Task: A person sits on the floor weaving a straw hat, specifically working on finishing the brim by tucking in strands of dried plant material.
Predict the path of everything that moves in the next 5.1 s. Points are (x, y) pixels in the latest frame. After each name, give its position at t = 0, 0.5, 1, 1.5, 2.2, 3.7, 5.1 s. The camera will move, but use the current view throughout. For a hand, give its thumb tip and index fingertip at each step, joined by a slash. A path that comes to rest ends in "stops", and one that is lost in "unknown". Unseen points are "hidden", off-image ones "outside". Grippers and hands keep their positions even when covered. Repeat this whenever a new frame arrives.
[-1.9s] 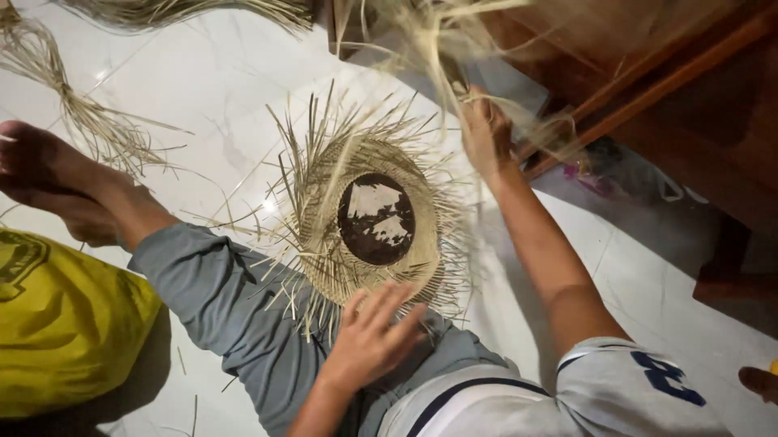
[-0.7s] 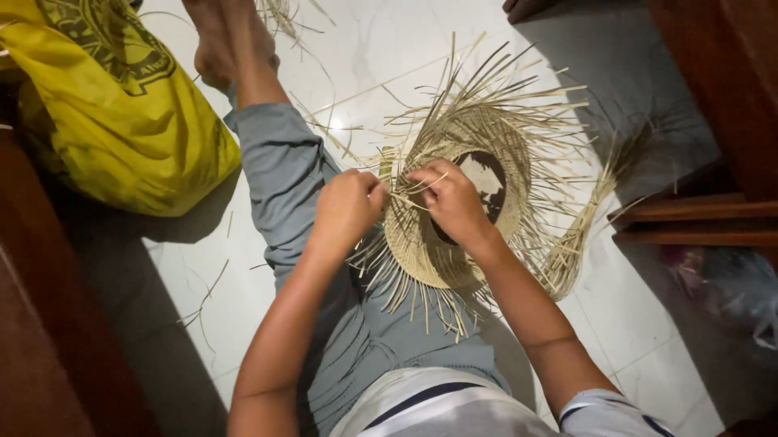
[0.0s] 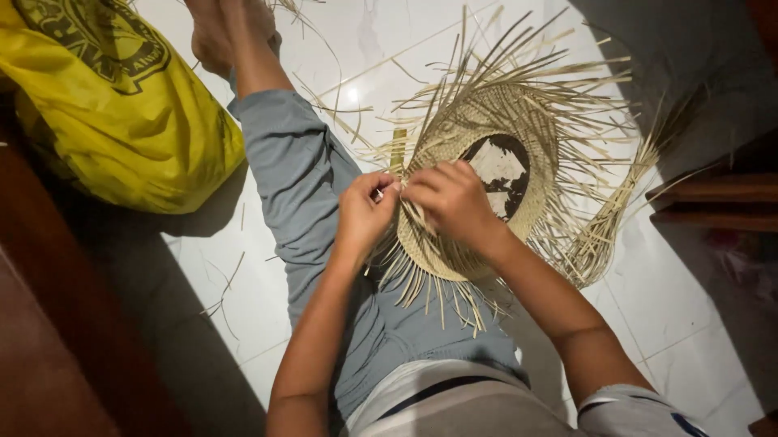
right hand: (413, 196)/(407, 191) (412, 194)/(417, 193) (414, 176)/(413, 171) (410, 187)/(404, 186) (394, 206)/(410, 207) (401, 186)/(405, 183) (394, 156)/(396, 157)

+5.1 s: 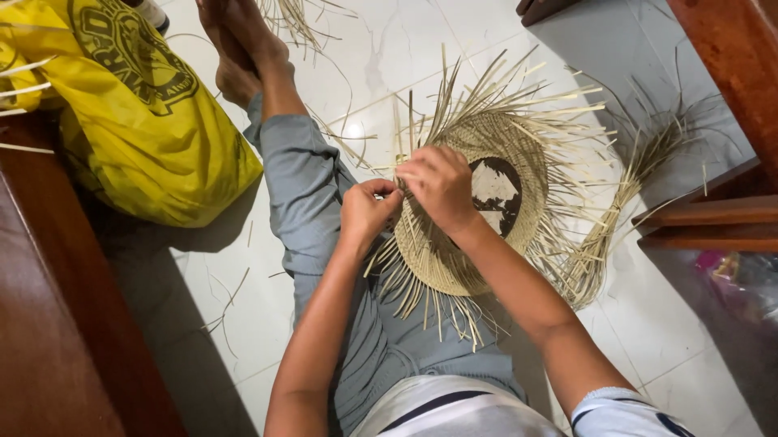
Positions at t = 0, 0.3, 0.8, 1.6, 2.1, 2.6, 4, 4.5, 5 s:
right hand: (402, 170)/(404, 171) (410, 197)/(411, 196) (415, 196)/(408, 196) (399, 221)/(395, 225) (408, 204)/(415, 206) (437, 176)/(442, 175) (410, 189)/(410, 193) (400, 167)/(404, 165) (407, 202)/(410, 200)

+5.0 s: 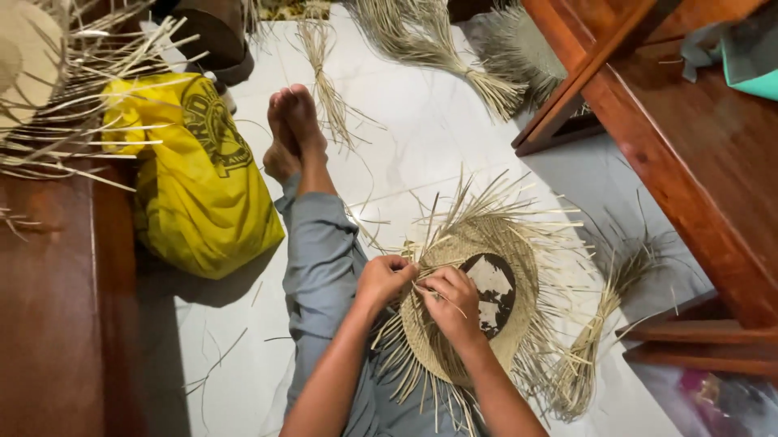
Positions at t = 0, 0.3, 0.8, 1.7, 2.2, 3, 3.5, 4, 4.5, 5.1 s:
left hand: (412, 271)/(409, 275) (411, 275)/(410, 277) (420, 274)/(416, 271) (420, 267)/(416, 280) (418, 272)/(417, 270) (385, 245)/(396, 250) (389, 247)/(399, 253) (400, 256)/(398, 255) (396, 258)/(396, 251) (417, 264)/(415, 256)
right hand: (418, 287)/(422, 286) (432, 289)/(425, 297) (428, 273)/(424, 265) (417, 291)/(410, 291) (413, 293)/(410, 289) (498, 264)/(506, 253) (491, 265)/(498, 254) (491, 264)/(498, 254) (492, 265)/(498, 253) (499, 271)/(512, 256)

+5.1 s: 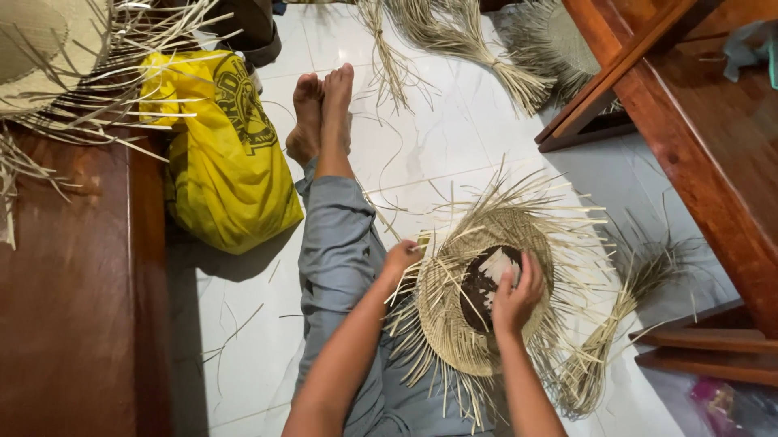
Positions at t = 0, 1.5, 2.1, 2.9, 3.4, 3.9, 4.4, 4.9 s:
tied bundle of dried straw: (614, 319) (614, 319) (614, 319) (577, 300) (613, 315) stops
left hand: (423, 256)/(421, 248) (436, 280)/(434, 279) (442, 292)/(448, 264) (363, 217)/(355, 200) (423, 289)/(410, 282) (402, 283)/(403, 283) stops
right hand: (508, 267)/(521, 253) (504, 289)/(510, 290) (514, 265)/(528, 261) (549, 308)/(554, 299) (477, 270)/(475, 259) (410, 296)/(415, 293) (417, 271)/(421, 272) (432, 258)/(438, 258)

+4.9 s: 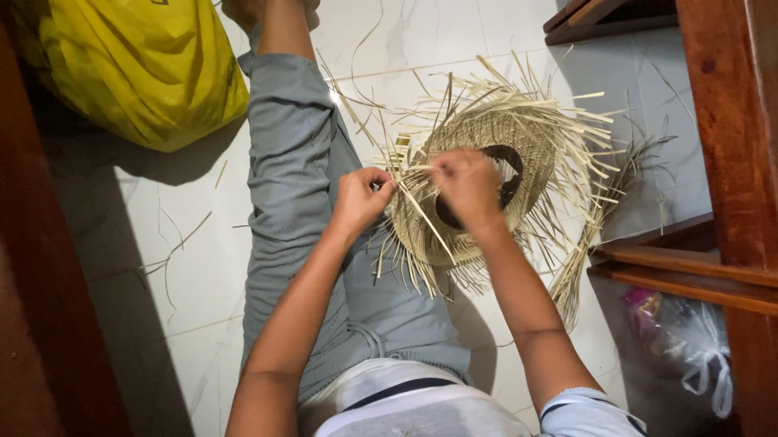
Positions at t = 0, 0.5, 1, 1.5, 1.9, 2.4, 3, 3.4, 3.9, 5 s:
left hand: (392, 187)/(392, 189) (392, 188)/(392, 183) (392, 188)/(396, 182) (396, 189)/(398, 183) (401, 188)/(400, 181) (398, 183)/(399, 182) (407, 185)/(408, 184) (413, 198)/(412, 193) (421, 199)/(420, 195) (417, 194)/(413, 185)
right hand: (432, 167)/(439, 167) (399, 183)/(401, 174) (400, 184)/(400, 182) (405, 186)/(405, 184) (406, 183)/(409, 176) (413, 188)/(411, 184) (421, 201)/(422, 199) (423, 182)/(423, 185) (426, 199)/(428, 195) (426, 191)/(421, 185)

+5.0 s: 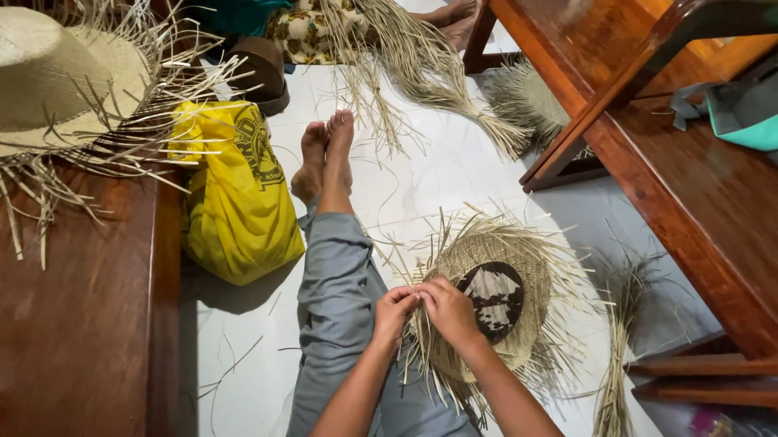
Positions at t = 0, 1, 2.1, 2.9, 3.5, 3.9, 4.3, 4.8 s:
partly woven straw hat on a dark mold: (485, 305) (484, 299) (467, 278) (466, 277) (469, 281) (463, 283) stops
left hand: (418, 300)/(415, 294) (413, 293)/(411, 295) (401, 282)/(400, 285) (397, 285)/(400, 283) (398, 290)/(400, 289) (399, 287)/(401, 281) stops
right hand: (424, 294)/(419, 289) (409, 323)/(405, 321) (429, 274)/(437, 271) (403, 282)/(403, 280) (397, 269)/(399, 262) (405, 282)/(406, 276) (409, 285)/(408, 284) (404, 274)/(408, 271)

